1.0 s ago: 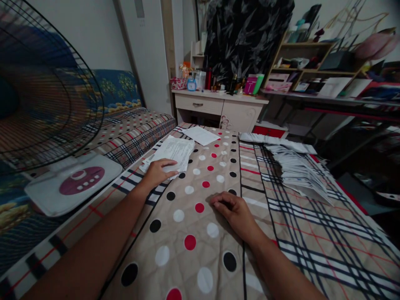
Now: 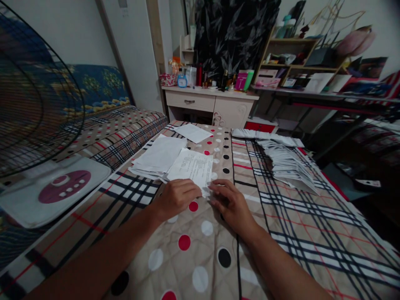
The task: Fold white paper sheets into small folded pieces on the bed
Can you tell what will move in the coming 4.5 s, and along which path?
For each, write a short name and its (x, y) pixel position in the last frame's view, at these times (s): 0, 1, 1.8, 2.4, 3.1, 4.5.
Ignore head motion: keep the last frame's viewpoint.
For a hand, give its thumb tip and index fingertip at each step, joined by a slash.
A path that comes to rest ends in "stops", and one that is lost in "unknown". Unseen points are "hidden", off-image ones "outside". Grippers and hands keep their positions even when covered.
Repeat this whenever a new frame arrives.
white paper sheet with printed text: (193, 169) (214, 165) (231, 163) (228, 159) (211, 209) (216, 189)
white paper sheet with gray bands: hidden (210, 187) (218, 177) (168, 153) stops
left hand: (198, 194)/(201, 197) (188, 180)/(191, 178) (206, 187)/(212, 182) (148, 158)/(153, 157) (200, 215)/(209, 211) (208, 173)/(206, 177)
right hand: (213, 200)/(208, 190) (252, 179)/(256, 180) (259, 178)/(261, 181) (252, 178)/(252, 181) (243, 237)/(241, 214) (231, 188)/(232, 195)

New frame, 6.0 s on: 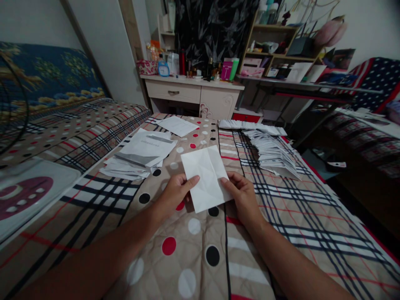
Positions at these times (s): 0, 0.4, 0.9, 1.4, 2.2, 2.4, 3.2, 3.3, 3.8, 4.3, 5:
white paper sheet with printed text: (206, 178) (205, 173) (210, 188) (207, 184) (202, 182) (202, 182) (207, 172) (213, 169) (214, 169) (206, 166) (208, 182)
left hand: (203, 176)/(200, 185) (202, 179)/(199, 178) (193, 172)/(195, 168) (201, 182)/(197, 168) (194, 176)/(192, 163) (193, 175)/(192, 164) (190, 173)/(193, 167) (194, 176)/(195, 168) (203, 185)/(202, 180) (195, 173)/(194, 173) (190, 191)/(208, 190)
right hand: (221, 178)/(219, 176) (223, 179)/(223, 176) (229, 179)/(225, 182) (223, 179)/(220, 175) (208, 192)/(204, 192) (209, 191)/(206, 192) (217, 180)/(216, 179) (222, 176)/(221, 181) (224, 175)/(220, 183) (222, 177)/(223, 173) (218, 187)/(214, 181)

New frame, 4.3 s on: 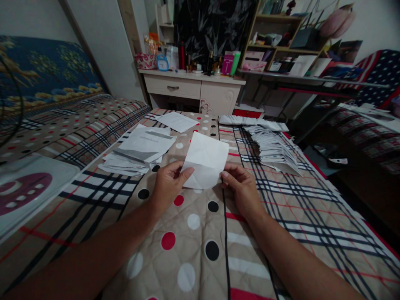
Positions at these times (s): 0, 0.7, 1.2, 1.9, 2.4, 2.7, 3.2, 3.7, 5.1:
white paper sheet with printed text: (206, 162) (208, 178) (208, 178) (208, 181) (216, 165) (208, 171) (205, 169) (206, 171) (208, 173)
left hand: (194, 168)/(194, 168) (189, 187)/(208, 185) (188, 185)/(202, 182) (189, 167)/(186, 159) (205, 188)/(207, 172) (194, 183)/(204, 171) (197, 184)/(200, 185) (197, 181)/(198, 177) (189, 175)/(198, 170)
right hand: (222, 172)/(223, 168) (218, 183)/(214, 176) (224, 187)/(214, 188) (228, 168)/(227, 169) (210, 187)/(203, 174) (213, 186)/(202, 183) (216, 186)/(214, 191) (217, 185)/(221, 190) (219, 196)/(217, 196)

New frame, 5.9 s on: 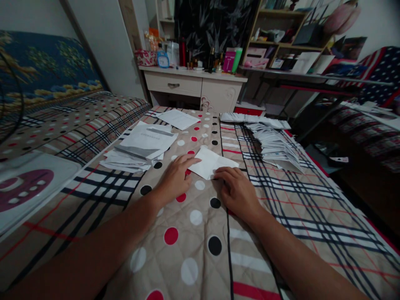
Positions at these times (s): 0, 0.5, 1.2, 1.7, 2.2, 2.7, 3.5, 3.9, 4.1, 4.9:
white paper sheet with printed text: (211, 164) (210, 166) (210, 169) (211, 169) (211, 168) (211, 170) (211, 177) (215, 178) (213, 178) (212, 182)
left hand: (186, 175)/(200, 162) (191, 177)/(203, 165) (190, 183)/(204, 167) (199, 176)/(200, 176) (201, 180)/(211, 183) (200, 179)/(203, 172) (209, 191)/(211, 193) (213, 192)/(213, 185) (211, 192)/(212, 157) (211, 185)/(211, 174)
right hand: (227, 187)/(214, 178) (225, 188)/(214, 173) (225, 187)/(217, 170) (216, 187)/(214, 180) (216, 183)/(214, 175) (226, 190)/(217, 178) (223, 191)/(216, 189) (215, 183)/(220, 161) (215, 184)/(218, 160) (220, 178)/(218, 173)

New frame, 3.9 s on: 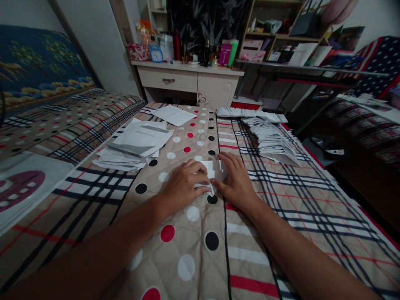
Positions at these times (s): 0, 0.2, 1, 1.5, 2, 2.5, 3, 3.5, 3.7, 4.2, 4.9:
white paper sheet with printed text: (211, 173) (210, 174) (209, 177) (210, 177) (208, 175) (206, 166) (204, 173) (202, 170) (202, 170) (203, 169) (202, 166)
left hand: (210, 188)/(210, 181) (208, 188)/(208, 153) (208, 181)/(207, 170) (204, 179)/(204, 180) (201, 178)/(195, 150) (195, 163)/(193, 162) (187, 175)/(197, 179) (191, 173)/(188, 174) (189, 172)/(187, 168) (196, 179)/(198, 173) (192, 170)/(196, 169)
right hand: (212, 179)/(216, 156) (212, 180)/(215, 156) (217, 174)/(215, 168) (216, 177)/(215, 177) (217, 173)/(223, 154) (230, 166)/(230, 170) (230, 179)/(220, 183) (220, 172)/(218, 171) (221, 172)/(220, 169) (224, 181)/(214, 172) (212, 173)/(211, 172)

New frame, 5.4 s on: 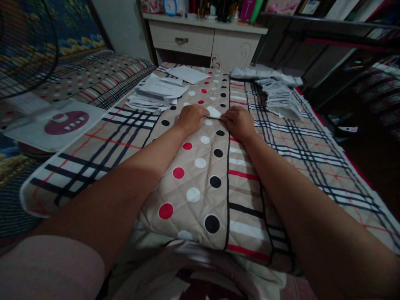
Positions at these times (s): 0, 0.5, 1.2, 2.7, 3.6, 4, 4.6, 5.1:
white paper sheet with printed text: (213, 112) (214, 112) (215, 110) (216, 132) (215, 102) (215, 105) (216, 111) (216, 112)
left hand: (205, 117)/(209, 117) (209, 116)/(210, 119) (209, 106)/(211, 108) (208, 122)/(198, 127) (221, 104)/(221, 107) (220, 105)/(220, 114) stops
right hand: (223, 117)/(222, 119) (222, 117)/(222, 119) (224, 110)/(221, 113) (227, 126)/(232, 132) (223, 121)/(222, 119) (215, 118)/(220, 121) (218, 113)/(220, 120) (219, 115)/(221, 121)

